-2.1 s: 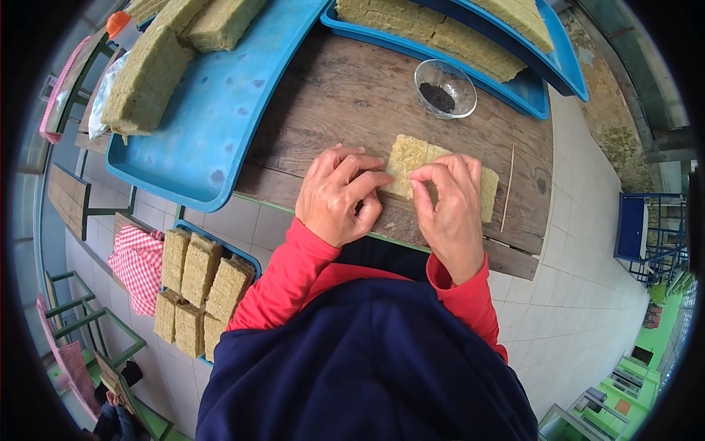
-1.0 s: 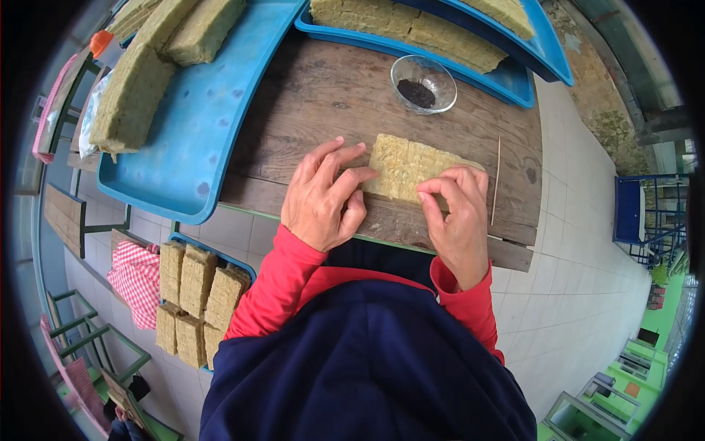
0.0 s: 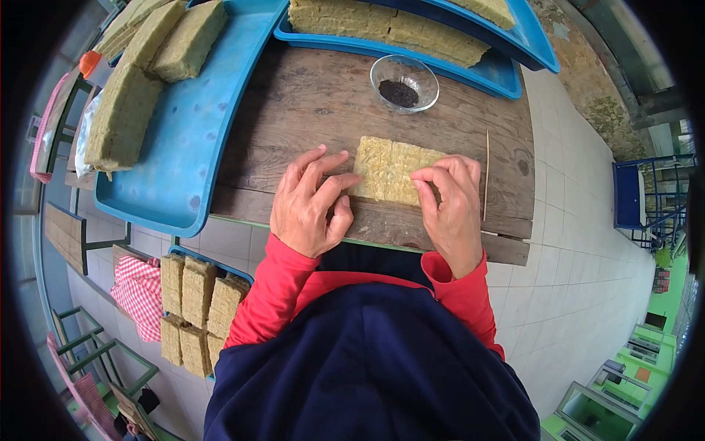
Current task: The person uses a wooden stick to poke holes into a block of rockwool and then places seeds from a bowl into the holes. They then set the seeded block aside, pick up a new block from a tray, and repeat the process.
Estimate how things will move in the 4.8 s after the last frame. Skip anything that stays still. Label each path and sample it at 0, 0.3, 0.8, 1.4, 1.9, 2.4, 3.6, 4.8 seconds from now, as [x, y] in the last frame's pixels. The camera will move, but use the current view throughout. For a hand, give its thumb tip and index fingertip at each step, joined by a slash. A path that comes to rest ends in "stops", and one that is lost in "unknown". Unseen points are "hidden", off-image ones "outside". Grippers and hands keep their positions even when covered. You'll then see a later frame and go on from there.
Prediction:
left hand: [338, 201]/[351, 182] [342, 205]/[353, 183] [377, 222]/[400, 204] [378, 214]/[389, 182] [359, 207]/[368, 173] [350, 206]/[356, 172] [356, 205]/[366, 174] [357, 204]/[367, 176]
right hand: [419, 184]/[420, 179] [422, 184]/[422, 178] [438, 200]/[440, 195] [456, 171]/[456, 165] [411, 78]/[409, 78] [417, 89]/[422, 90] [470, 194]/[473, 193] [472, 195]/[474, 193]

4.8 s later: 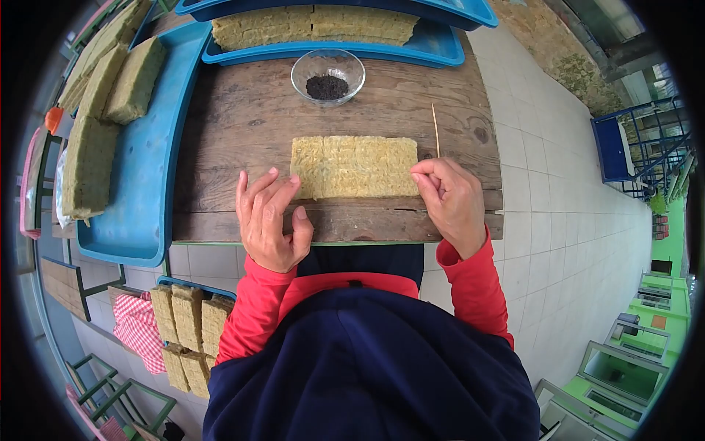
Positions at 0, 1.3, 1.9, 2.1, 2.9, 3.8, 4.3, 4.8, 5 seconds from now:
thin wooden stick: [437, 143] [490, 154] [472, 156] [470, 155] [472, 154] [466, 169] [456, 173] stops
left hand: [295, 208]/[294, 179] [373, 219]/[384, 196] [377, 217]/[383, 195] unknown
right hand: [420, 175]/[421, 172] [449, 163]/[448, 155] [426, 168]/[426, 162] [425, 169]/[426, 162] [429, 166]/[428, 160] [418, 181]/[417, 175] [409, 182]/[410, 178] stops

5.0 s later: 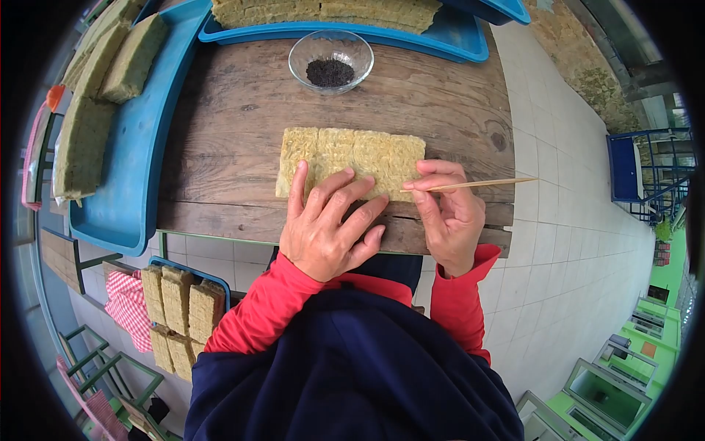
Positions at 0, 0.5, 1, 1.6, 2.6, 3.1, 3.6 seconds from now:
thin wooden stick: [469, 184] [459, 182] [468, 157] [445, 153] [439, 155] [438, 170] [429, 173]
right hand: [415, 188]/[415, 184] [410, 192]/[411, 185] [412, 171]/[412, 163] [391, 167]/[392, 164] [389, 170]/[390, 167] [380, 183]/[383, 181] [372, 184]/[374, 181]

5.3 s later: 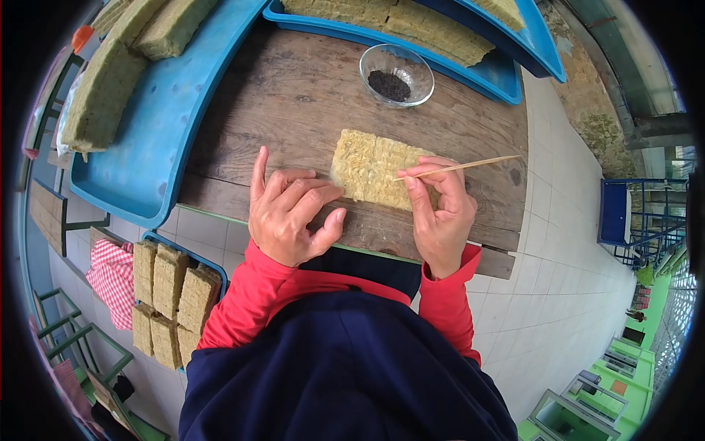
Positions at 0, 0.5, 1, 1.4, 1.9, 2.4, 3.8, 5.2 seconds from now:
thin wooden stick: [457, 166] [452, 162] [466, 162] [454, 162] [466, 181] [447, 180] [439, 179] [427, 155]
right hand: [410, 176]/[409, 172] [406, 176]/[409, 173] [417, 173]/[419, 170] [409, 175]/[411, 172] [411, 184]/[412, 182] [393, 190]/[395, 187] [389, 189]/[390, 187] [376, 172]/[376, 168]

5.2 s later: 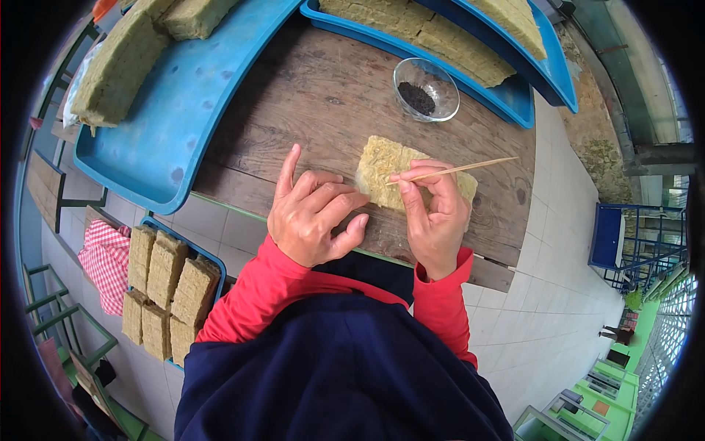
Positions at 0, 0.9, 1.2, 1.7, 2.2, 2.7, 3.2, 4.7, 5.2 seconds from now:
thin wooden stick: [452, 170] [452, 175] [451, 176] [443, 175] [454, 173] [456, 181] [441, 182] [429, 182] [446, 181]

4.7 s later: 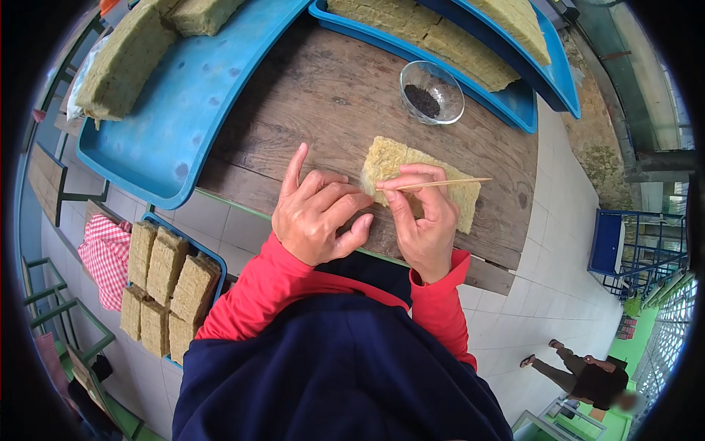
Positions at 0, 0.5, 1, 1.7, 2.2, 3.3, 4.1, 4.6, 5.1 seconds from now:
thin wooden stick: [434, 184] [450, 183] [543, 202] [510, 91] [403, 80] [370, 152] [388, 141] [385, 152] [398, 143]
right hand: [389, 189]/[390, 185] [395, 189]/[395, 185] [509, 205]/[512, 190] [511, 133]/[506, 127] [430, 98]/[436, 100] [398, 163]/[399, 152] [409, 154]/[411, 149] [408, 162]/[405, 153] [417, 156]/[416, 150]

